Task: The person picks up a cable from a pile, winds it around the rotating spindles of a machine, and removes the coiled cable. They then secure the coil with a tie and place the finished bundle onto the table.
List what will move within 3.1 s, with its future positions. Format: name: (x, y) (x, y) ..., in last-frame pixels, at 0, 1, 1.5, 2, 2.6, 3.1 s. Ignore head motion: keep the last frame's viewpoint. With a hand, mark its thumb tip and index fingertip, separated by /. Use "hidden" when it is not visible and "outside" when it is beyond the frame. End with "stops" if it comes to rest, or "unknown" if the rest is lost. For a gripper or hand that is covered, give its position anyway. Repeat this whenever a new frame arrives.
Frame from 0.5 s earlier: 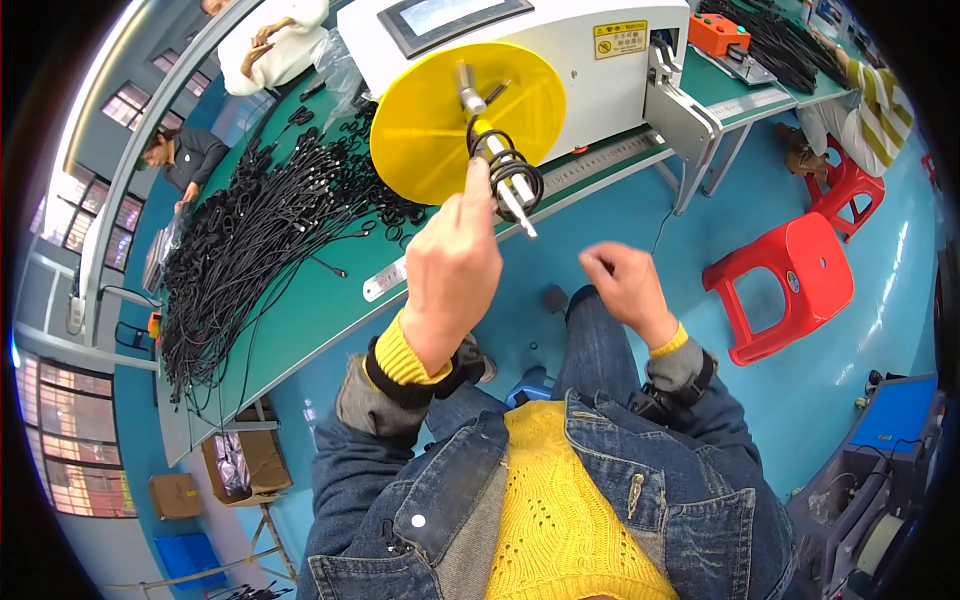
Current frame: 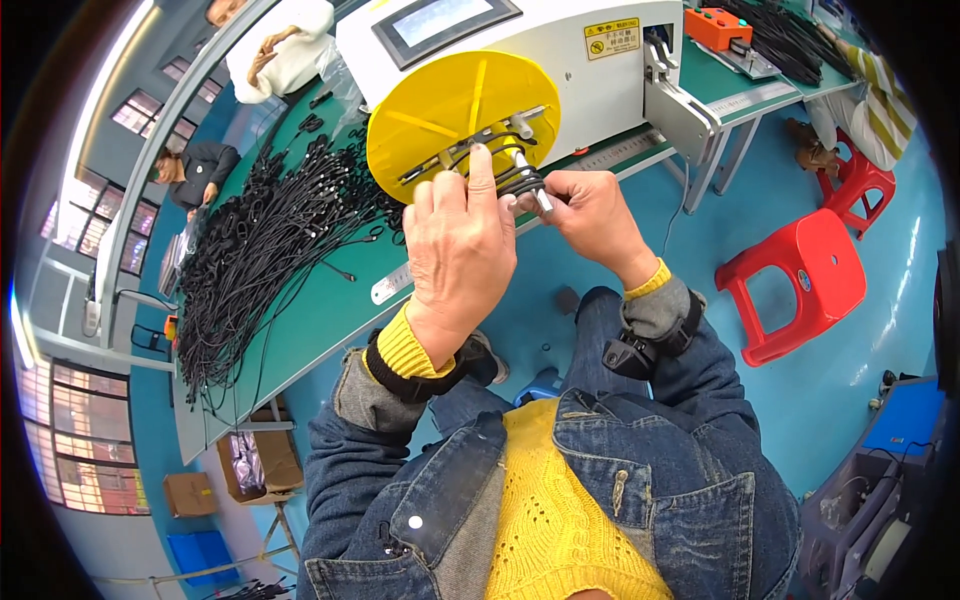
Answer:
coiled black cable: (507, 172) (524, 182) (520, 317) (487, 366) (476, 364) (426, 347)
left hand: (502, 206)/(481, 158) (520, 208)/(499, 200) (514, 316)/(500, 318) (502, 353)/(507, 372) (486, 367)/(499, 371) (443, 358)/(450, 351)
right hand: (529, 199)/(539, 194) (524, 197)/(535, 164) (529, 300)/(529, 283) (498, 343)/(498, 329) (485, 349)/(479, 348) (421, 285)/(423, 274)

